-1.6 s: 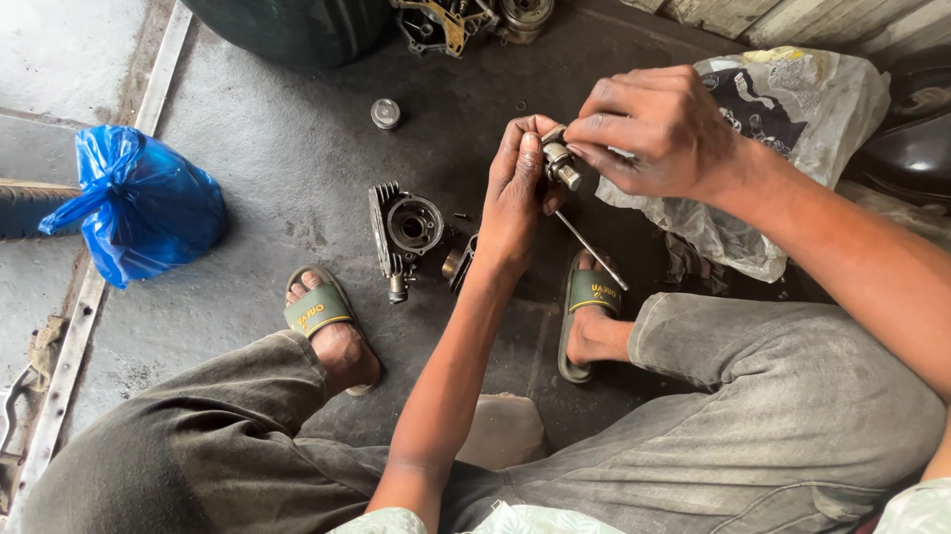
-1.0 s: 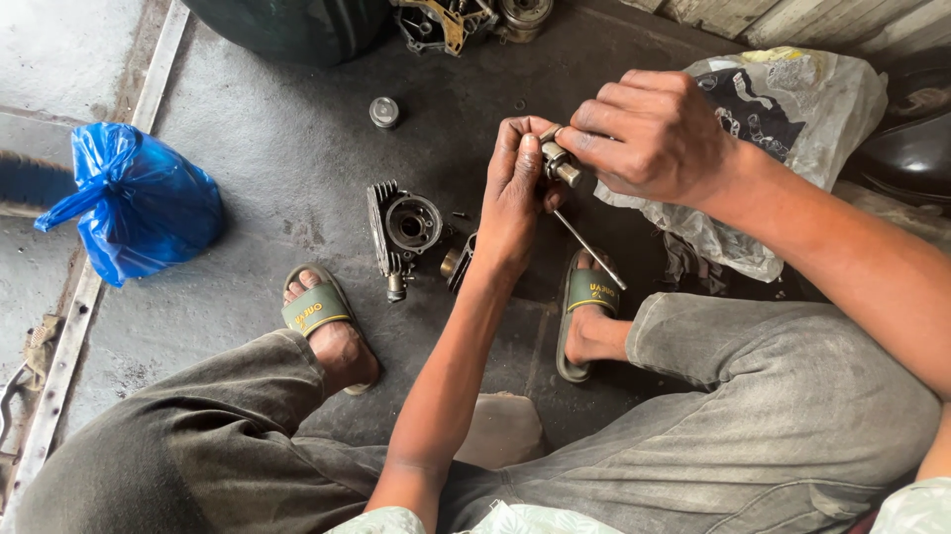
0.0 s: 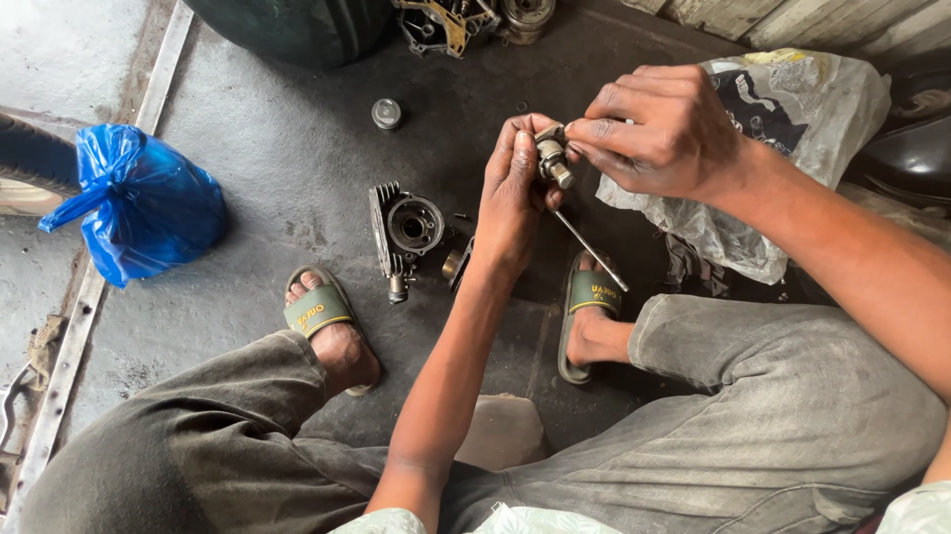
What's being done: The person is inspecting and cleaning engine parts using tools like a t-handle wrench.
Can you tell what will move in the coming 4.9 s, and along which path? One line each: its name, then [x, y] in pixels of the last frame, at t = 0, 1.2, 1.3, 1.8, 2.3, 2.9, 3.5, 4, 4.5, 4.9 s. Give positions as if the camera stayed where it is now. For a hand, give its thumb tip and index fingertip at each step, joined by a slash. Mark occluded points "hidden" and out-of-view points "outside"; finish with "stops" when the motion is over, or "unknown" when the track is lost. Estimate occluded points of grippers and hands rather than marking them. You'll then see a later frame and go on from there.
small flanged metal shaft part: [553, 156] [566, 164] [565, 163] [562, 160] [571, 164] [552, 155] [547, 158] [549, 159] [557, 158] [489, 175]
left hand: [523, 127]/[556, 130] [544, 134]/[562, 142] [540, 132]/[564, 140] [533, 130]/[566, 137] [544, 134]/[563, 144] [516, 125]/[561, 133] [505, 122]/[559, 130] [510, 127]/[555, 140] [522, 131]/[564, 144] [503, 171]/[503, 173]
right hand: [574, 145]/[576, 133] [581, 138]/[599, 138] [585, 131]/[601, 132] [578, 141]/[593, 137] [575, 131]/[602, 134] [584, 123]/[594, 123] [582, 148]/[565, 131] [580, 166]/[572, 151] [588, 155]/[579, 146] [584, 262]/[586, 252]

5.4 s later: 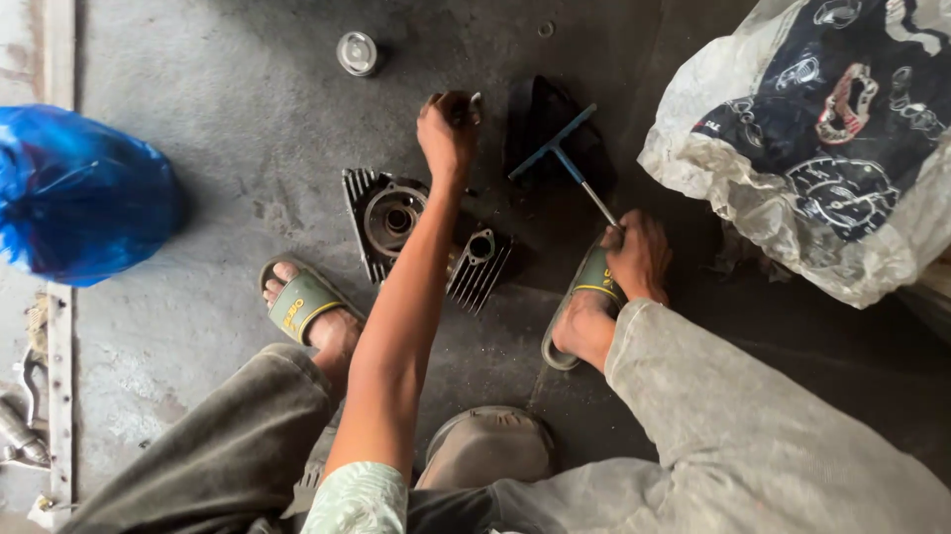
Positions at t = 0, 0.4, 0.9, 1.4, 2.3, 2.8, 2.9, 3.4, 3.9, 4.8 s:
small flanged metal shaft part: [468, 108] [475, 120] [484, 121] [480, 124] [482, 122] [472, 123] stops
blue T-handle wrench: [588, 190] [580, 143] [559, 140] [545, 142] [571, 139] [553, 150] [569, 142] [556, 145] [549, 151] [558, 139]
left hand: [473, 111]/[463, 99] [479, 125]/[478, 107] [490, 119]/[479, 114] [483, 122]/[477, 115] [478, 119]/[473, 109] [475, 129]/[468, 109] [474, 127]/[468, 108] [480, 129]/[464, 114] [475, 126]/[466, 109] [470, 128]/[462, 108]
right hand: [610, 230]/[622, 225] [592, 210]/[584, 212] [572, 209]/[567, 199] [568, 202]/[562, 195] [573, 202]/[566, 198] [565, 203]/[560, 199] [564, 204]/[558, 200] [571, 197]/[569, 188] [570, 199]/[565, 190] [563, 194]/[559, 190]

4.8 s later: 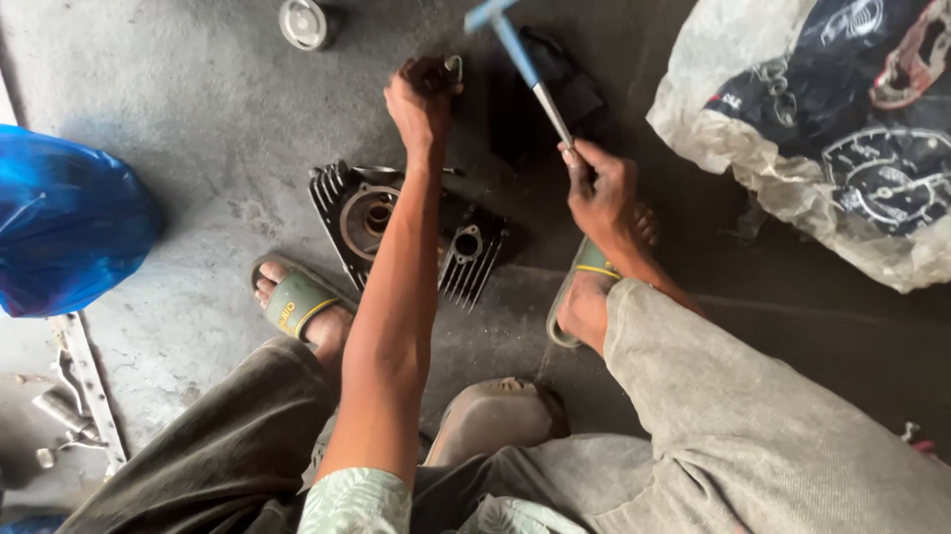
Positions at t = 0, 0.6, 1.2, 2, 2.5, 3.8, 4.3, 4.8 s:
small flanged metal shaft part: [449, 74] [441, 64] [542, 77] [663, 509] outside outside outside outside
blue T-handle wrench: [542, 95] [580, 90] [645, 409] stops
left hand: [449, 83]/[436, 61] [460, 80]/[439, 52] [551, 127]/[527, 29] unknown
right hand: [558, 155]/[554, 149] [587, 147]/[583, 144] [587, 75]/[558, 8] unknown

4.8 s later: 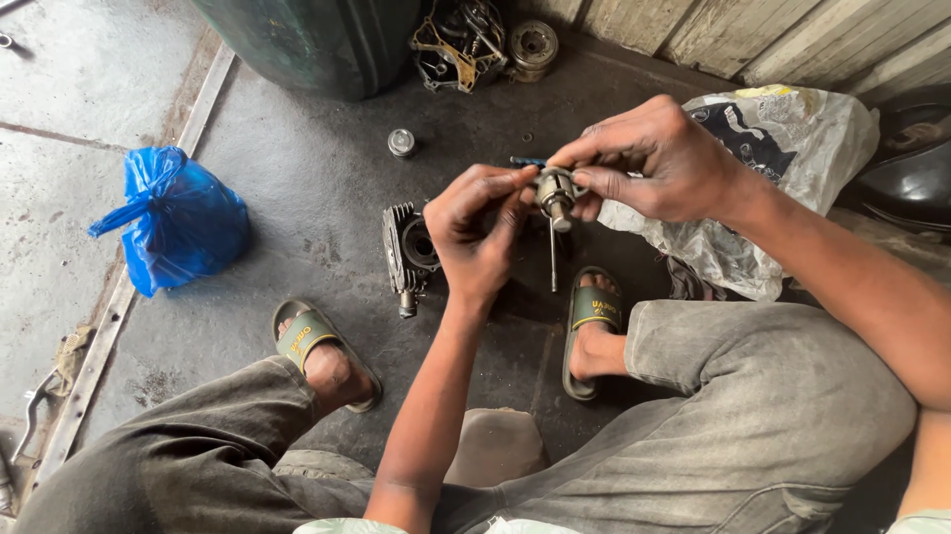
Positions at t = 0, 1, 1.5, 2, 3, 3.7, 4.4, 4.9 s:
small flanged metal shaft part: [556, 193] [472, 220] [494, 181] hidden hidden [548, 169] [538, 178] [536, 183]
dark cloth rag: [529, 214] [529, 214] [625, 112] [532, 169] [523, 168] [535, 194] [534, 192] [530, 174]
left hand: [531, 190]/[531, 176] [451, 192]/[465, 204] [459, 159]/[503, 158] [478, 150]/[539, 133] [502, 175]/[546, 139] [558, 192]/[534, 139] [550, 200]/[530, 156] [539, 186]/[532, 180]
right hand: [576, 180]/[558, 172] [564, 202]/[561, 203] [666, 78]/[663, 75] [575, 167]/[543, 159] [548, 195]/[548, 169] [572, 157]/[556, 133] [558, 185]/[553, 163] [560, 194]/[558, 174]

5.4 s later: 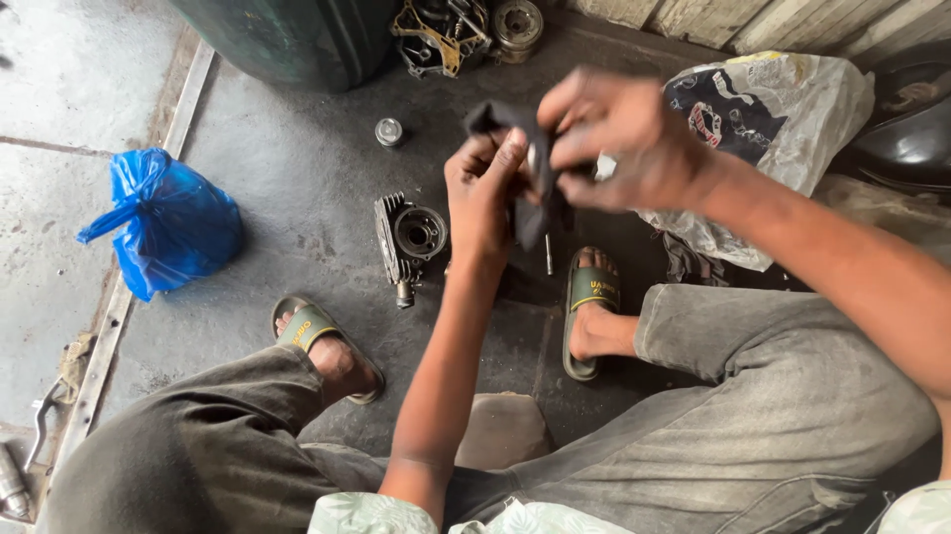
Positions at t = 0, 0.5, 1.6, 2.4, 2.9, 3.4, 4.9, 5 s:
small flanged metal shaft part: [532, 163] [544, 144] [552, 133] [537, 149] [523, 154] [498, 151] [450, 139] [449, 149]
dark cloth rag: [528, 166] [534, 176] [555, 166] [541, 167] [545, 193] [589, 122] [496, 183] [490, 203]
left hand: [522, 141]/[532, 143] [552, 163]/[526, 119] [556, 157]/[535, 106] [555, 184]/[526, 115] [506, 138]/[532, 143] [461, 128]/[490, 151] [446, 191]/[438, 105] [453, 195]/[437, 108]
right hand: [555, 184]/[554, 172] [568, 153]/[558, 114] [579, 146]/[573, 106] [561, 159]/[550, 134] [560, 166]/[528, 147] [619, 14]/[618, 32] [487, 123]/[452, 127] [488, 160]/[451, 162]

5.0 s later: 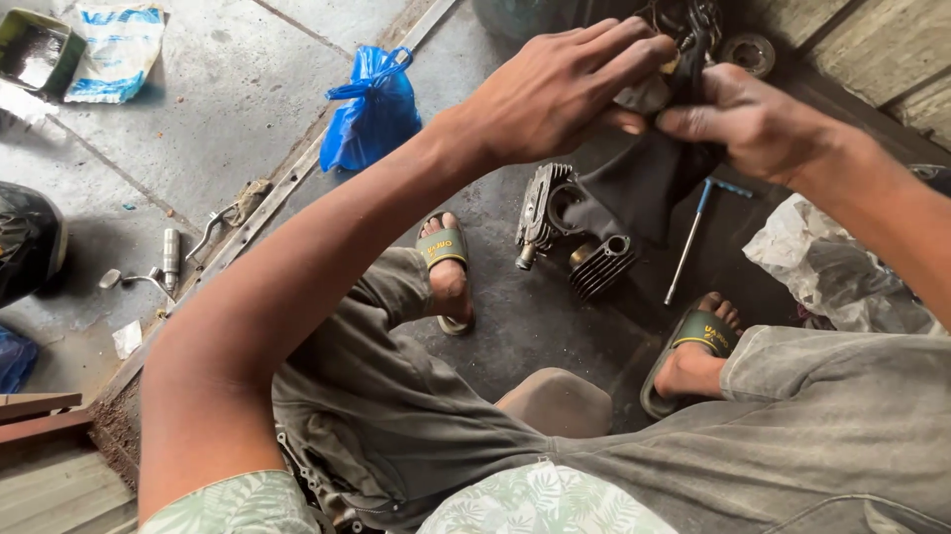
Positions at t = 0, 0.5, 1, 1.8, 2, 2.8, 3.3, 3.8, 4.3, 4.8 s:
small flanged metal shaft part: [648, 89] [656, 91] [678, 123] [682, 179] [688, 179] [658, 60] [657, 71] [721, 65] [753, 44] [738, 55]
dark cloth rag: [654, 160] [662, 152] [697, 192] [667, 232] [637, 246] [813, 120] [748, 131] [709, 130] [777, 89] [740, 186]
left hand: [634, 127]/[665, 36] [661, 55]/[638, 103] [657, 164]/[695, 85] [677, 236]/[723, 142] [689, 240]/[722, 150] [666, 11]/[659, 45] [688, 78]/[679, 70] [714, 100]/[732, 34] [755, 72]/[750, 34] [733, 97]/[763, 13]
right hand: [675, 116]/[637, 111] [677, 117]/[684, 88] [710, 141]/[711, 172] [705, 193]/[683, 198] [679, 224]/[671, 208] [819, 115]/[817, 109] [730, 149]/[725, 105] [739, 90]/[777, 50] [813, 54]/[821, 89] [730, 116]/[717, 108]

